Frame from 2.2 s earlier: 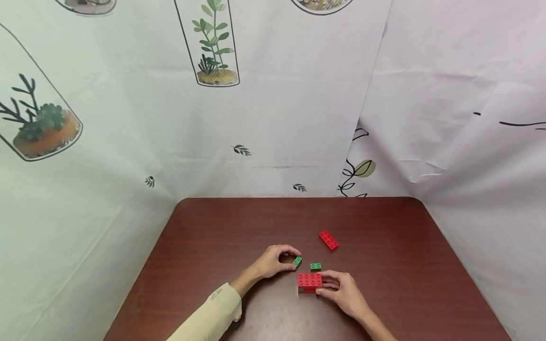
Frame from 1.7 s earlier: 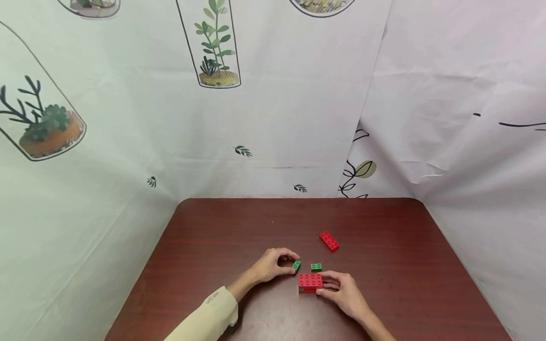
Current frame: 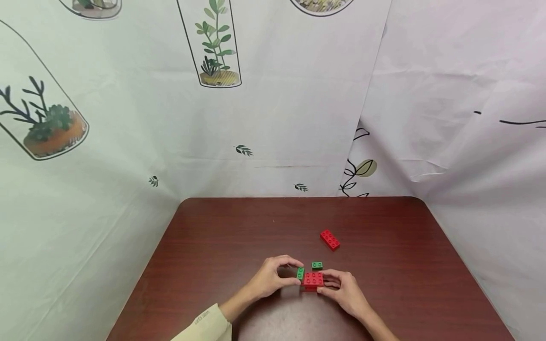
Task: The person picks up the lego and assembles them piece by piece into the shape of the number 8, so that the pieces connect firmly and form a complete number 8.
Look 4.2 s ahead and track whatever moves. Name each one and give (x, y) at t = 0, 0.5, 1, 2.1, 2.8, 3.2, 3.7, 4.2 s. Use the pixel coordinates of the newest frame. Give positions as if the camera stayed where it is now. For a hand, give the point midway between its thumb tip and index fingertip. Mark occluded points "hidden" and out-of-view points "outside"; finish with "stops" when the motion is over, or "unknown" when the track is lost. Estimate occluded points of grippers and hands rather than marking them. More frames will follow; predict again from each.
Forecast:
right hand: (314, 286) (314, 286) (314, 286) (314, 284) (314, 282) (314, 282) (316, 279) (319, 267)

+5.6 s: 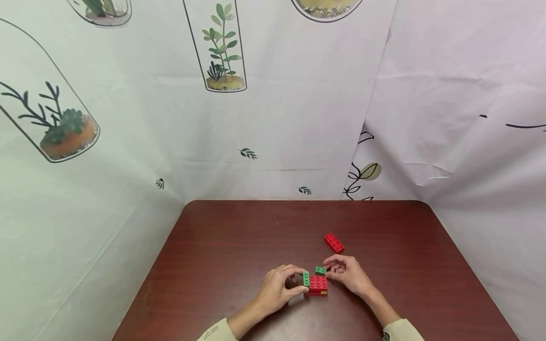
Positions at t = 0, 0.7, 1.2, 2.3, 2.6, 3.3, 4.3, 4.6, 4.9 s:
right hand: (322, 274) (318, 272) (315, 271) (318, 269) (319, 270) (322, 270) (322, 282) stops

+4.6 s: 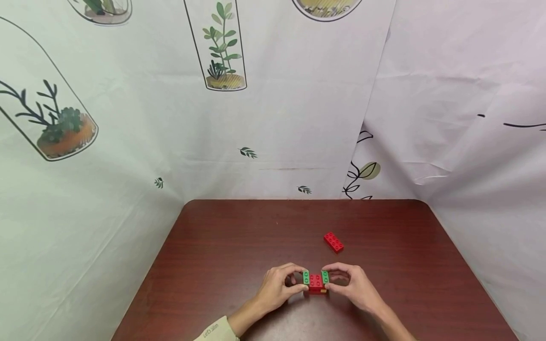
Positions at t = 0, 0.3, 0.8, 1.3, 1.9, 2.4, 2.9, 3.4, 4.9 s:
right hand: (321, 283) (320, 284) (320, 283) (319, 284) (319, 286) (319, 285) (318, 286) (319, 282) (337, 245)

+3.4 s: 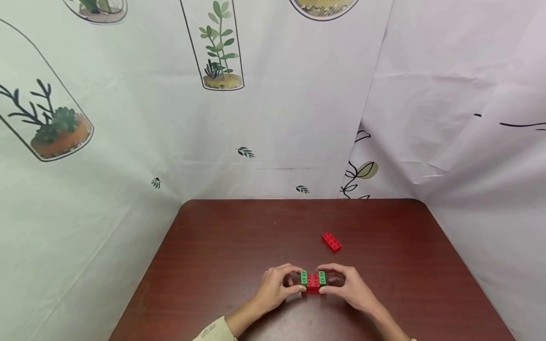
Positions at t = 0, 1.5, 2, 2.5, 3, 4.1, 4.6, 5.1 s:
red 2x4 lego brick: (331, 242) (331, 242) (331, 241) (332, 242) (331, 243) (328, 250) (325, 251) (320, 256)
right hand: (316, 281) (335, 245) (334, 248) (333, 247) (332, 249) (331, 255) (328, 256) (324, 262)

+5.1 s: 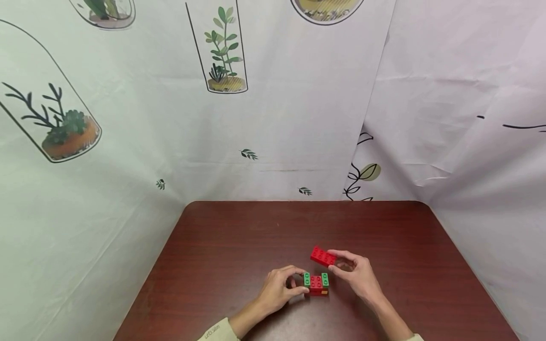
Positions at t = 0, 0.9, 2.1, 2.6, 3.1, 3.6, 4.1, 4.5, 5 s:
red 2x4 lego brick: (323, 257) (318, 271) (317, 275) stops
right hand: (327, 264) (320, 277) (319, 280) (319, 281) stops

